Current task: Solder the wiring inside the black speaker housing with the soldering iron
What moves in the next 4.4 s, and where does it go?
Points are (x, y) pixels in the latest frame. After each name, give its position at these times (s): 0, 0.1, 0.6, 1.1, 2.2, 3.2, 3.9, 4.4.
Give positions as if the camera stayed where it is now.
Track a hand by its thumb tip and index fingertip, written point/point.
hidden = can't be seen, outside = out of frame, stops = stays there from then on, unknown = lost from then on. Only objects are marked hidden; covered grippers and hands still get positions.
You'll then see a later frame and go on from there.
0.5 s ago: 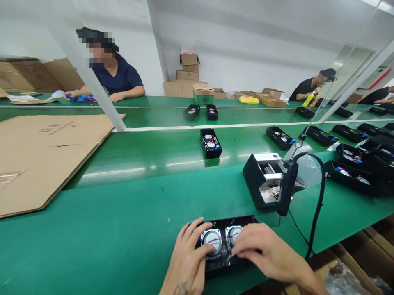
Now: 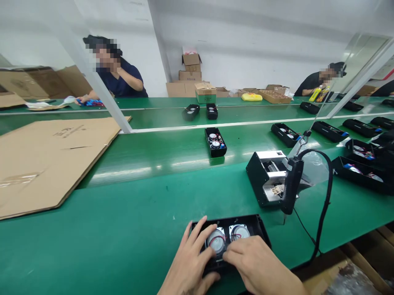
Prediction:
black speaker housing with two drivers: (228, 242) (228, 242) (228, 242) (228, 242) (221, 226) (229, 234) (226, 242) (232, 236)
black corded electric screwdriver: (292, 186) (292, 186) (292, 186) (292, 186) (292, 186) (292, 186) (314, 190) (305, 167)
left hand: (202, 268)/(212, 255) (203, 269)/(214, 257) (203, 266)/(214, 259) (207, 265)/(212, 261) (216, 255)/(204, 240) (215, 267)/(216, 256) (214, 263)/(211, 262) (230, 265)/(222, 259)

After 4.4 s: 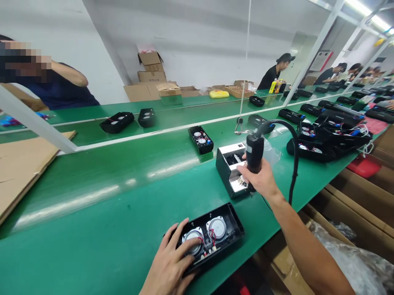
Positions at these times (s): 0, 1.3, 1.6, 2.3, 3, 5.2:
black corded electric screwdriver: (254, 157) (267, 154) (266, 153) (281, 222) (256, 227) hidden
right hand: (238, 167)/(245, 161) (247, 154)/(255, 151) (244, 156)/(253, 153) (250, 224)/(254, 210) (230, 233)/(234, 220) unknown

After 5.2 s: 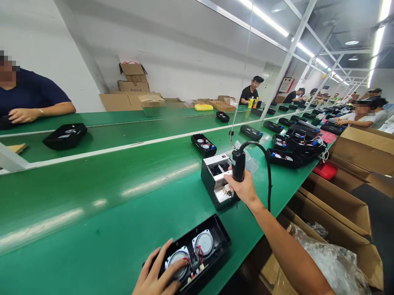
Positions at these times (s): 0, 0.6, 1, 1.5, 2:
black corded electric screwdriver: hidden (264, 230) (252, 233) (252, 256) (253, 234)
left hand: (189, 287)/(177, 290) outside/(180, 294) outside/(180, 294) outside/(182, 293) (189, 292)/(181, 292)

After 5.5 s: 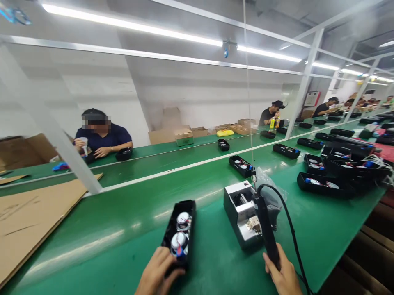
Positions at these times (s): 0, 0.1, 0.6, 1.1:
black speaker housing with two drivers: (180, 234) (175, 210) (175, 190) (175, 190)
black corded electric screwdriver: (268, 234) (266, 232) (261, 228) hidden
left hand: (180, 263)/(175, 266) (180, 226)/(175, 229) (254, 200)/(249, 203) (259, 196)/(252, 200)
right hand: (264, 253)/(265, 252) (263, 252)/(263, 251) (262, 248)/(261, 242) unknown

